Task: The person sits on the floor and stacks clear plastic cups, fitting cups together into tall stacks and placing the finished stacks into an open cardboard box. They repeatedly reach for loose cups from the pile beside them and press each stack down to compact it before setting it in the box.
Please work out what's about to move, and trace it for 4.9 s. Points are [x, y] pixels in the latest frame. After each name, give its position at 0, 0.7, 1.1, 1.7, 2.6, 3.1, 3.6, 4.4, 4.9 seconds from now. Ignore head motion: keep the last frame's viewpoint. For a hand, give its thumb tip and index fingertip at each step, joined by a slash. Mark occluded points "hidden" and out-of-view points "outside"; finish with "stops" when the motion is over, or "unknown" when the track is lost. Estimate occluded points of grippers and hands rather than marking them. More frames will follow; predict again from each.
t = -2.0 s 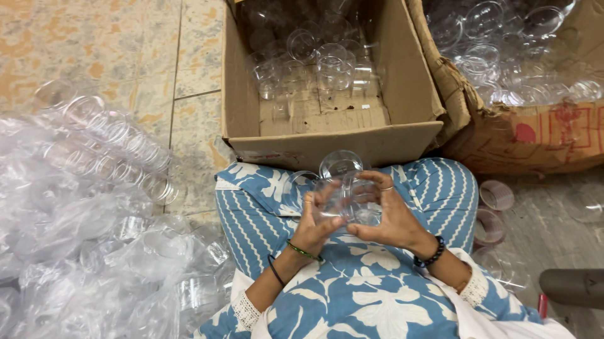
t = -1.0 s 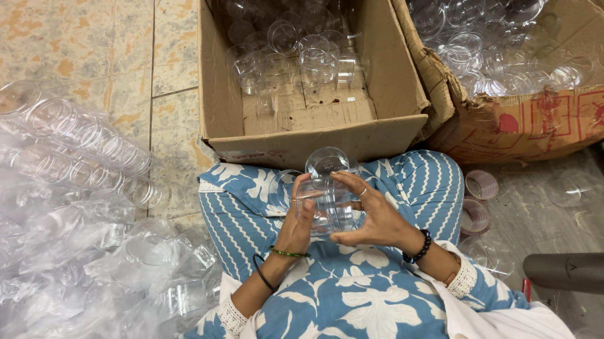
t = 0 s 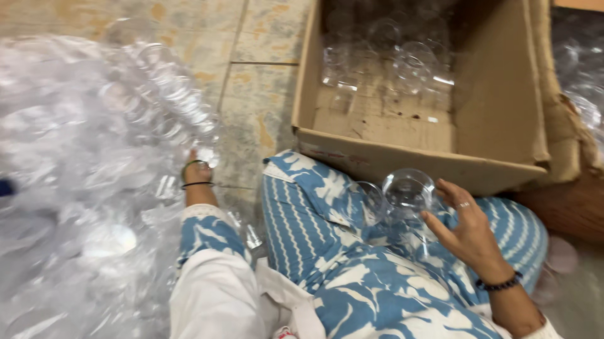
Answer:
clear plastic cup: [366, 200] [370, 197] [356, 180] [342, 187] [388, 214] [389, 220] [395, 223] [385, 205] [378, 225]
clear plastic lid: hidden hidden hidden [427, 240] [411, 218] [414, 226] [420, 229] [393, 201] [384, 214]
left hand: [192, 137]/[199, 152] [312, 191]/[295, 164] [346, 188]/[357, 161] [317, 175]/[347, 169] [364, 194]/[386, 187] [373, 201]/[380, 184] [386, 213]/[387, 187] [398, 224]/[378, 179] [379, 222]/[367, 198]
right hand: [424, 215]/[442, 182] [362, 225]/[372, 183] [435, 231]/[440, 222] [428, 257]/[435, 241] [417, 231]/[417, 188] [402, 259]/[419, 193] [407, 264]/[428, 198] [396, 260]/[416, 200] [387, 257]/[399, 210]

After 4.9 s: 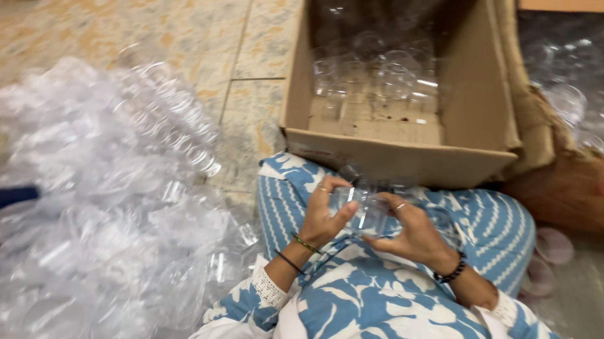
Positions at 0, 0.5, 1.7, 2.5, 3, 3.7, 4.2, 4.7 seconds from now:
clear plastic cup: [358, 210] [209, 148] hidden hidden hidden hidden hidden hidden
clear plastic cup: [370, 186] [370, 186] [334, 191] [332, 192] [357, 204] [364, 209] stops
clear plastic lid: [361, 200] [209, 142] hidden hidden hidden hidden hidden hidden
clear plastic lid: hidden hidden hidden [399, 212] [392, 202] [392, 213] [394, 217] [388, 212]
left hand: [356, 206]/[347, 186] [233, 152]/[197, 152] [348, 200]/[321, 177] [312, 182]/[336, 169] [342, 179]/[366, 173] [351, 186]/[368, 176] stops
right hand: [366, 240]/[376, 196] [360, 212]/[366, 169] [368, 203]/[376, 173] [401, 214]/[409, 213] [382, 228]/[401, 211] [380, 248]/[400, 184] [378, 255]/[399, 188] [372, 241]/[389, 181]

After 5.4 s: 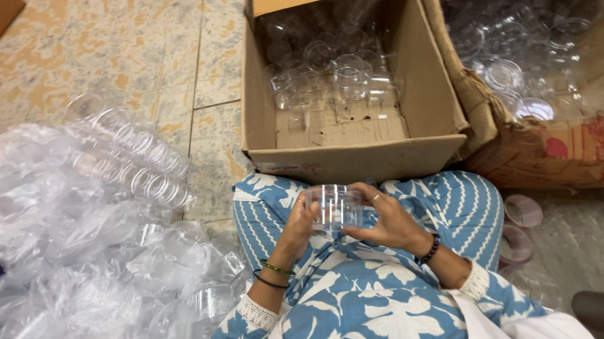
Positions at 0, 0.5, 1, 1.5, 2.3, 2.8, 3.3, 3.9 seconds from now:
clear plastic cup: [334, 208] [313, 218] [285, 221] [96, 179] hidden hidden hidden hidden
clear plastic cup: [350, 198] [350, 198] [350, 198] [350, 198] [350, 198] [370, 193] [320, 199] [285, 189]
clear plastic lid: [336, 194] [311, 208] [283, 210] [91, 174] hidden hidden hidden hidden
left hand: [317, 203]/[324, 189] [331, 234]/[298, 196] [279, 225]/[278, 203] [118, 173]/[85, 191] [137, 197]/[120, 196] [326, 211]/[319, 199] [291, 200]/[312, 178] [255, 185]/[283, 171]
right hand: [346, 233]/[350, 185] [329, 241]/[318, 194] [300, 240]/[282, 200] [317, 207]/[315, 173] [374, 175]/[381, 164] [373, 204]/[385, 176] [354, 191]/[350, 191] [364, 218]/[371, 222]

